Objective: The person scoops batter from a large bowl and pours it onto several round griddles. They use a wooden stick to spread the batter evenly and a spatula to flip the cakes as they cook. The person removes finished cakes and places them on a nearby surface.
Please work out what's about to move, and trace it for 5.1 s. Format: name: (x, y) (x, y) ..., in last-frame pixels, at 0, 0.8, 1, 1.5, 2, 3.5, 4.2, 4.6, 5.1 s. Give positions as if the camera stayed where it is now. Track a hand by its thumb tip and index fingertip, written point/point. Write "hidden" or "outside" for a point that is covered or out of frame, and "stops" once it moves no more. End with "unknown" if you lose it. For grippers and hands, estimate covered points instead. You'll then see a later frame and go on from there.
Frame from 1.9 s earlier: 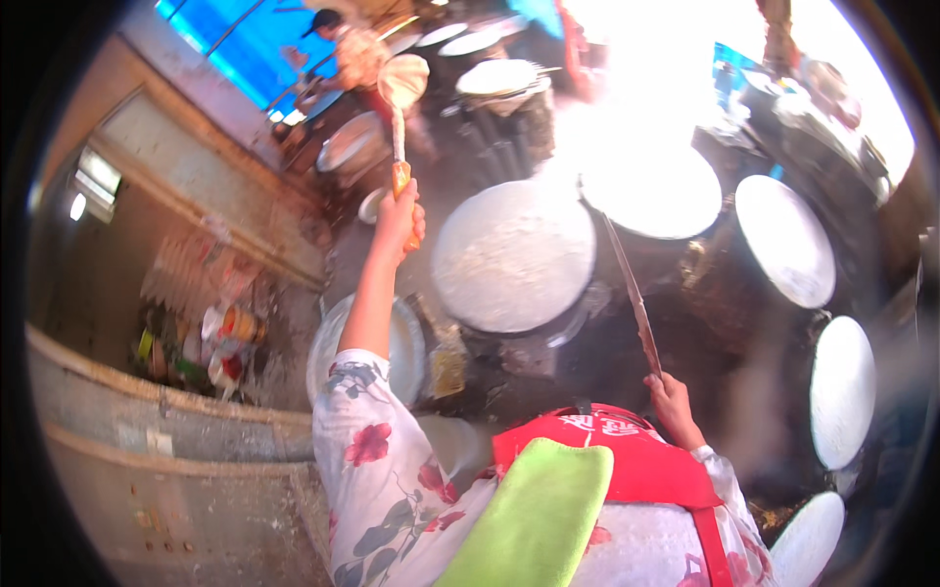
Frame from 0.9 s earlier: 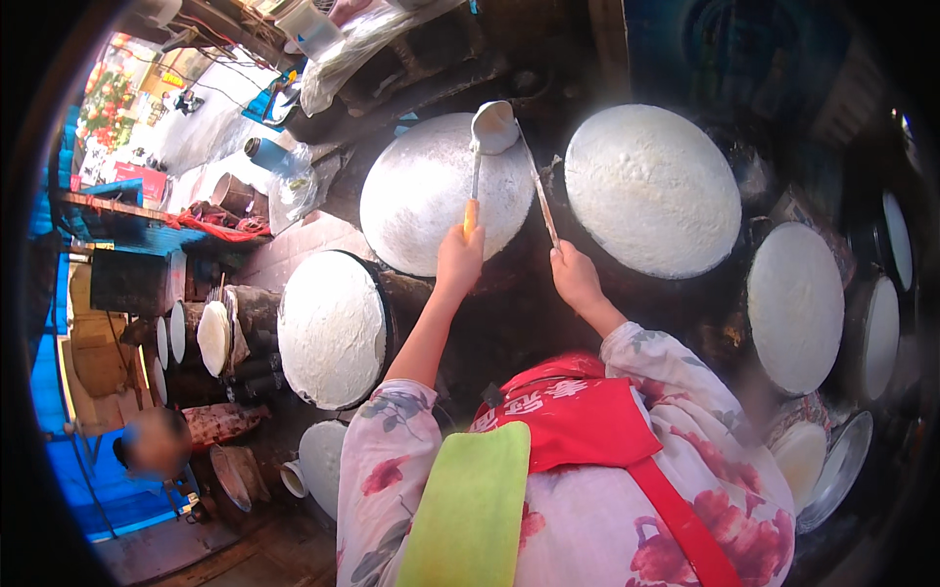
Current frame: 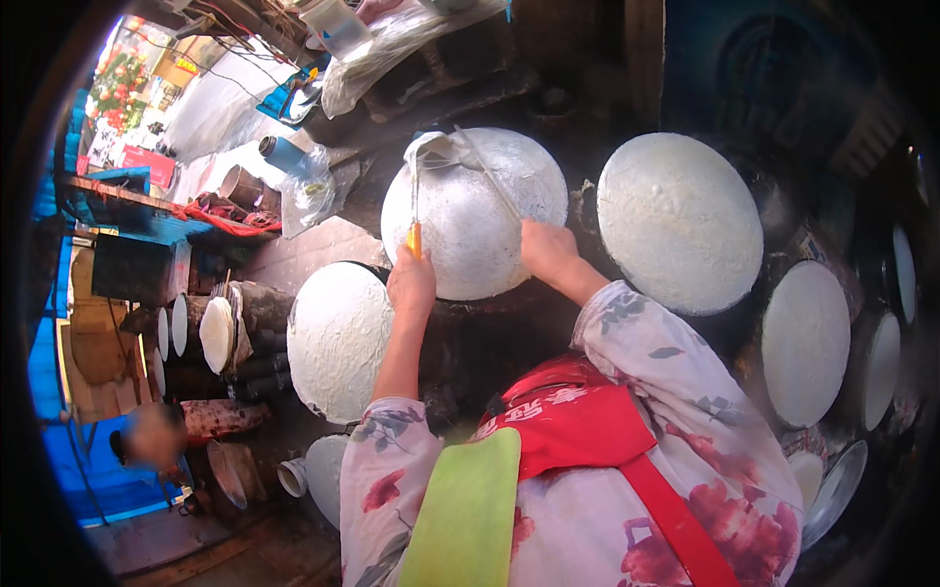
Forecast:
metal ladle with orange handle: (414, 205) (379, 258) (379, 274) (364, 292) (345, 312) (395, 349) (382, 358) (375, 395) (385, 390)
long flat wooden spreading stick: (495, 183) (504, 165) (459, 193) (477, 170) (462, 222) (492, 240) (482, 275) (520, 288) (481, 320)
left hand: (427, 250)/(409, 256) (398, 302)/(387, 306) (397, 319)/(390, 325) (397, 348)/(406, 346) (395, 362)/(399, 351) (427, 385)/(424, 389) (420, 404)/(420, 402) (395, 434)/(408, 432) (403, 427)/(417, 425)
right hand: (531, 236)/(533, 233) (544, 210)/(543, 211) (526, 220)/(525, 223) (535, 202)/(534, 203) (537, 227)/(536, 228) (583, 217)/(584, 214) (540, 333)/(540, 342) (550, 352)/(548, 355) (533, 365)/(544, 369)

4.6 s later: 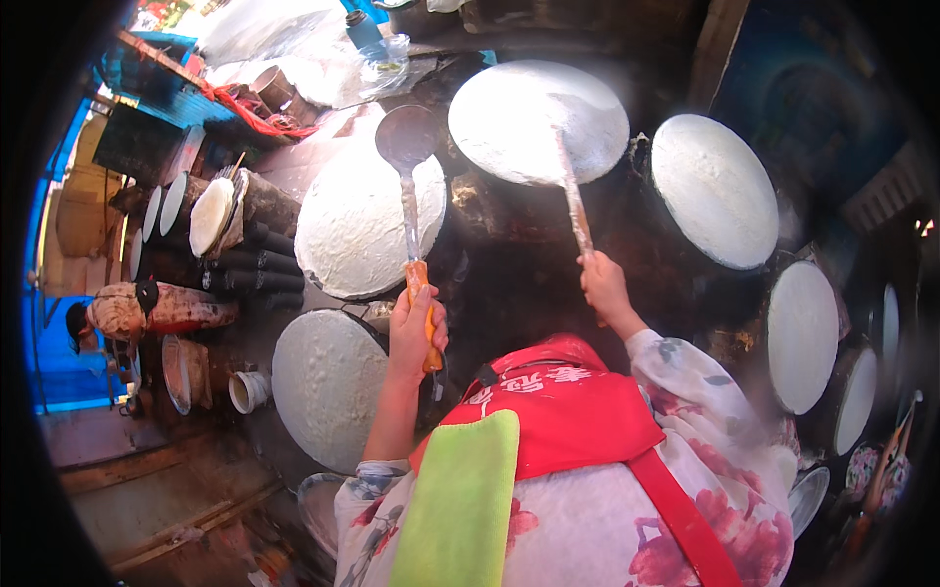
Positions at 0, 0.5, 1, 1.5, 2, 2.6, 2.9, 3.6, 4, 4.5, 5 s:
metal ladle with orange handle: (413, 239) (428, 235) (453, 217) (452, 231) (460, 220) (465, 208) (471, 201) (462, 177) (465, 160) (440, 169) (407, 169)
long flat wooden spreading stick: (571, 191) (526, 213) (610, 171) (579, 201) (600, 99) (602, 133) (605, 122) (600, 132) (557, 142) (476, 135) (485, 176)
left hand: (422, 288)/(434, 293) (435, 281)/(447, 286) (455, 262)/(464, 270) (461, 276)/(466, 284) (468, 266)/(473, 274) (465, 254)/(474, 263) (471, 249)/(478, 253) (475, 220)/(470, 225) (482, 194)/(475, 201) (455, 206)/(460, 211) (398, 208)/(421, 201)
right hand: (586, 257)/(581, 264) (566, 268)/(573, 278) (629, 224)/(630, 237) (623, 255)/(627, 263) (612, 143)/(612, 150) (615, 181)/(615, 186) (616, 176)/(617, 181) (621, 181)/(622, 187) (565, 179)/(569, 190) (523, 204)/(530, 213) (569, 207)/(572, 213)

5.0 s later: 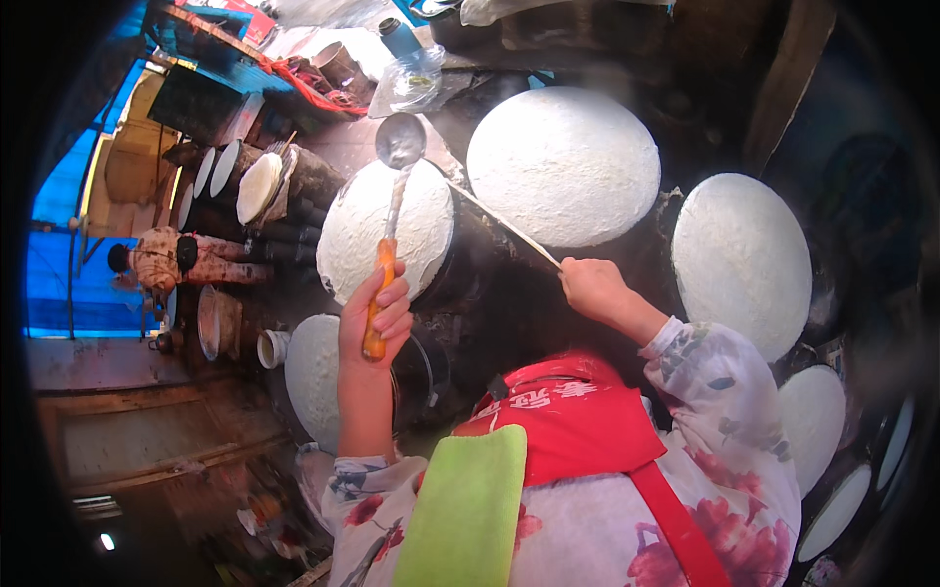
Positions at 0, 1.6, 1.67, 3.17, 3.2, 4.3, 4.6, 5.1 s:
metal ladle with orange handle: (391, 232) (301, 412) (298, 411) (608, 446) (613, 450) (379, 468) (346, 519) (379, 501)
long flat wooden spreading stick: (496, 219) (324, 283) (312, 279) outside outside (518, 431) (477, 447) (472, 461)
large thin round pancake: (382, 232) (382, 232) (383, 239) outside outside hidden hidden hidden
left hand: (377, 270)/(400, 265) (313, 437)/(320, 430) (310, 435)/(317, 428) (574, 453)/(576, 461) (576, 460)/(578, 467) (395, 504)/(404, 499) (362, 529)/(369, 532) (390, 514)/(391, 517)
right hand: (577, 266)/(580, 272) (367, 286)/(373, 277) (363, 275)/(371, 268) outside outside (572, 481)/(578, 480) (540, 475)/(547, 473) (522, 496)/(531, 495)

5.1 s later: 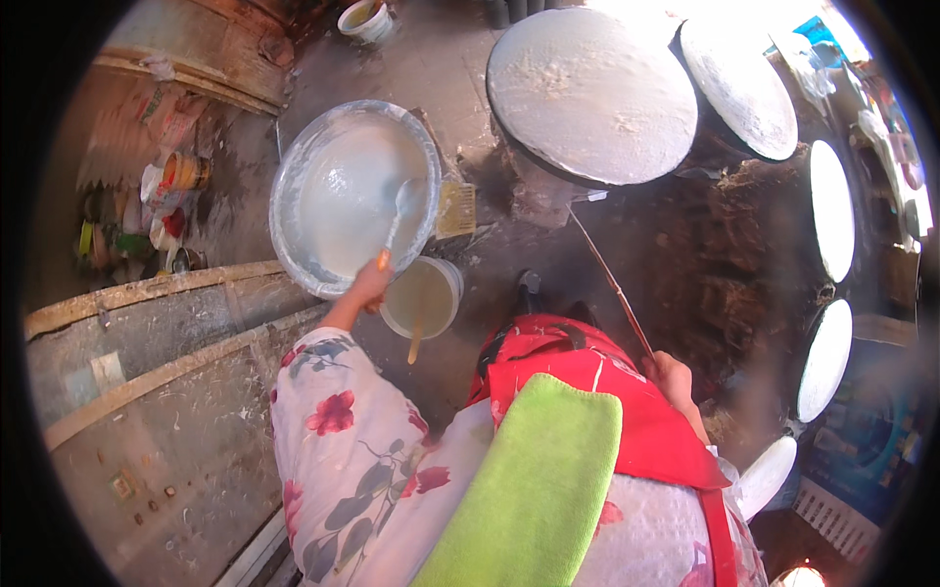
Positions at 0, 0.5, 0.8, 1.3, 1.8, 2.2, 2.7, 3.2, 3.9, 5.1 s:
metal ladle with orange handle: (391, 239) (375, 260) (246, 279) (305, 222) (391, 48) (742, 22) (784, 113) (748, 66) (708, 33) (700, 46)
long flat wooden spreading stick: (615, 289) (576, 231) (537, 204) (582, 201) (669, 185) (783, 171) (789, 148) (793, 132) (774, 105) (738, 61)
left hand: (392, 266)/(383, 270) (367, 296)/(383, 302) (268, 340)/(292, 335) (334, 242)/(340, 250) (400, 89)/(401, 103) (728, 37)/(724, 48) (770, 137)/(768, 118) (733, 89)/(736, 64) (697, 64)/(692, 33) (707, 99)/(689, 61)
right hand: (646, 363)/(652, 368) (630, 306)/(638, 310) (602, 277)/(614, 280) (628, 286)/(637, 294) (663, 274)/(658, 285) (761, 215)/(753, 224) (777, 181)/(769, 179) (781, 168)/(774, 169) (772, 142)/(769, 143) (764, 120)/(761, 119)

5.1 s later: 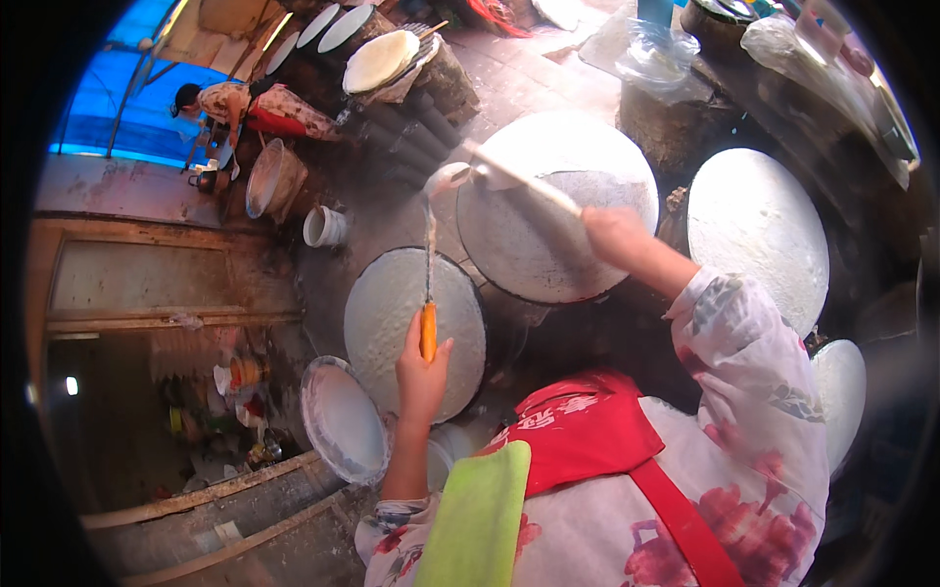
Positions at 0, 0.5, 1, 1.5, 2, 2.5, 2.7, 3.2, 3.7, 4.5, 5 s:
metal ladle with orange handle: (430, 271) (427, 290) (427, 307) (429, 326) (459, 340) (486, 340) (457, 329) (444, 315) (440, 314) (465, 311) (454, 320)
long flat wooden spreading stick: (529, 182) (547, 155) (522, 198) (523, 220) (577, 242) (607, 283) (513, 304) (504, 303) (588, 292) (595, 287) (633, 175)
left hand: (449, 341)/(421, 310) (449, 352)/(426, 326) (455, 362)/(437, 340) (458, 378)/(440, 357) (477, 403)/(463, 377) (479, 401)/(468, 365) (464, 386)/(467, 367) (454, 372)/(445, 341) (448, 368)/(450, 343) (458, 352)/(473, 337) (448, 368)/(462, 352)
right hand: (597, 226)/(595, 226) (601, 197)/(602, 196) (594, 226)/(596, 225) (605, 231)/(606, 231) (666, 276)/(669, 275) (629, 372)/(618, 369) (532, 355)/(531, 361) (536, 363)/(542, 366) (606, 358)/(605, 361) (632, 343)/(635, 348) (647, 214)/(641, 216)

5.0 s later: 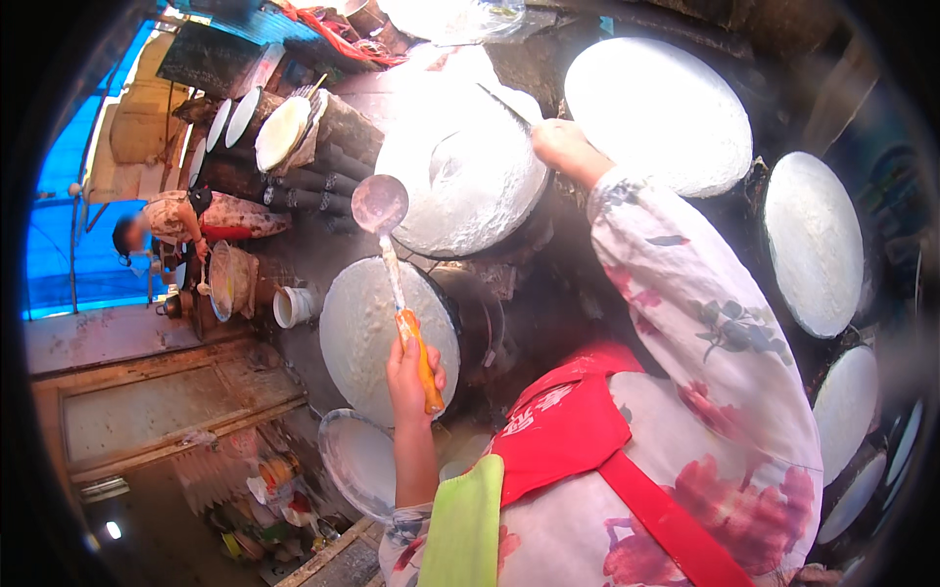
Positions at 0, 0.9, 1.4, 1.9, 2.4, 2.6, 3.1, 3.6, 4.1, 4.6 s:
metal ladle with orange handle: (398, 293) (408, 281) (398, 288) (395, 278) (389, 279) (390, 273) (397, 281) (347, 314) (345, 347) (350, 374)
long flat wooden spreading stick: (511, 112) (495, 171) (498, 152) (472, 186) (459, 213) (506, 187) (444, 233) (465, 237) (487, 240) (510, 244)
left hand: (410, 338)/(420, 322) (405, 326)/(427, 310) (401, 326)/(419, 316) (407, 310)/(417, 307) (407, 305)/(412, 308) (408, 298)/(411, 301) (416, 306)/(421, 306) (354, 349)/(368, 326) (353, 381)/(368, 358) (359, 405)/(372, 390)
right hand: (540, 136)/(537, 143) (555, 209)/(557, 212) (554, 187)/(555, 187) (553, 207)/(556, 209) (512, 262)/(520, 264) (538, 238)/(545, 241) (494, 276)/(502, 279) (496, 243)/(502, 243) (548, 196)/(556, 200) (562, 303)/(575, 300)

